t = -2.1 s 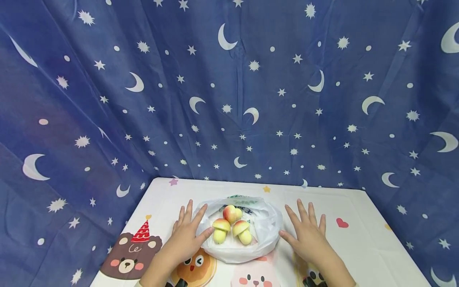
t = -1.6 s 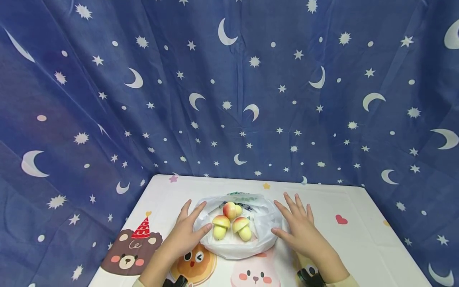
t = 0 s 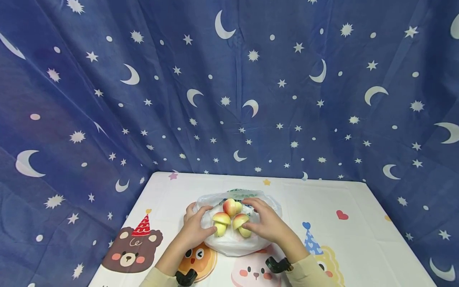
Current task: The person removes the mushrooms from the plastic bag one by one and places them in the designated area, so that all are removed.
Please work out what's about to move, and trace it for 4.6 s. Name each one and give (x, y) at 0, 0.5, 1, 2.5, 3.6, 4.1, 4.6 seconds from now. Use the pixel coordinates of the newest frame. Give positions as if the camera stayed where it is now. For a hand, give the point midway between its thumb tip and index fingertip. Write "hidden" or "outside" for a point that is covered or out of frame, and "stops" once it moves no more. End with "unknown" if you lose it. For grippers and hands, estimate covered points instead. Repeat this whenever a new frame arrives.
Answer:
yellow and red toy mushroom: (242, 226) (242, 226) (243, 225) (242, 224) (243, 222) (244, 218) (252, 211)
left hand: (214, 218) (209, 221) (207, 223) stops
right hand: (241, 213) (241, 215) (241, 216) (240, 220) (241, 220) (243, 216) (252, 210)

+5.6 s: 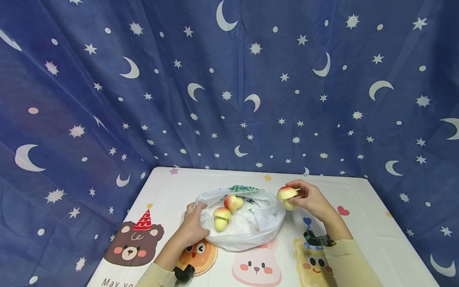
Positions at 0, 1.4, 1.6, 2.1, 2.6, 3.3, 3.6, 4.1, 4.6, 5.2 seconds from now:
yellow and red toy mushroom: (288, 196) (302, 210) (302, 210) (302, 211) (300, 211) stops
right hand: (286, 194) (299, 206) (298, 206) (299, 206) (302, 205) (304, 199) (296, 196) (277, 198) (258, 200) (245, 200)

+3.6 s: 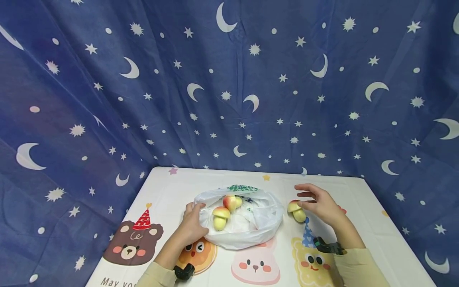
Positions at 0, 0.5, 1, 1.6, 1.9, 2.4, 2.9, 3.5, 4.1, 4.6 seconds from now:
yellow and red toy mushroom: (232, 203) (232, 203) (232, 203) (232, 203) (232, 203) (232, 203) (232, 201) (232, 204) (237, 203) (250, 199)
right hand: (295, 195) (276, 198) (257, 199) (244, 199) (240, 198) (235, 198) (231, 200) (231, 202) (236, 201) (250, 198)

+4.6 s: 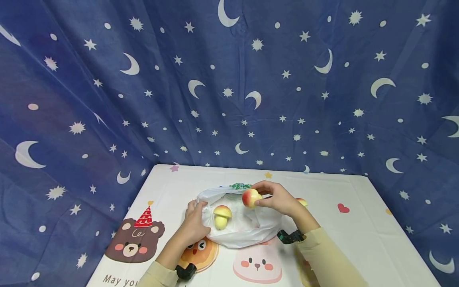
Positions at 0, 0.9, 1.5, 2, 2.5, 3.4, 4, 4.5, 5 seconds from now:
yellow and red toy mushroom: (252, 198) (289, 193) (313, 199) (320, 203) (318, 207) stops
right hand: (252, 196) (291, 191) (314, 196) (320, 201) (317, 203) (317, 203) (321, 202) (321, 196) (309, 189)

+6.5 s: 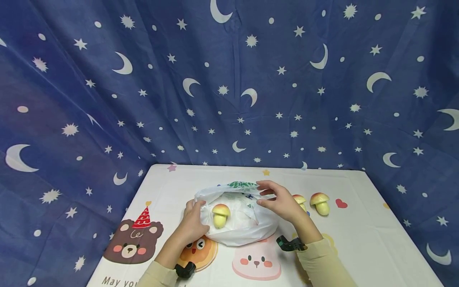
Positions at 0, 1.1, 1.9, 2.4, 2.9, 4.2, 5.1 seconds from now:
yellow and red toy mushroom: (220, 215) (220, 215) (219, 215) (219, 214) (220, 213) (241, 199) (282, 193)
right hand: (256, 192) (230, 204) (220, 210) (216, 210) (217, 209) (236, 197) (278, 189)

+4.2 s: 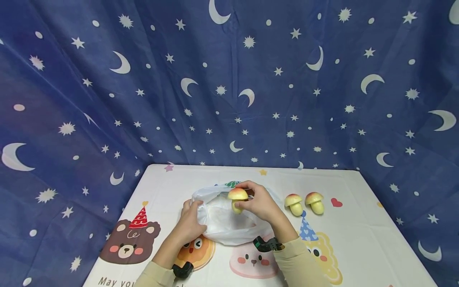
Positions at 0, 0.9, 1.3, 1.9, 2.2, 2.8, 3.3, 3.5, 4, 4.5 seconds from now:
yellow and red toy mushroom: (238, 199) (279, 192) (296, 194) (321, 198) (332, 198) (335, 201) (334, 204) (335, 204) stops
right hand: (234, 196) (275, 188) (293, 190) (316, 195) (328, 195) (330, 197) (330, 201) stops

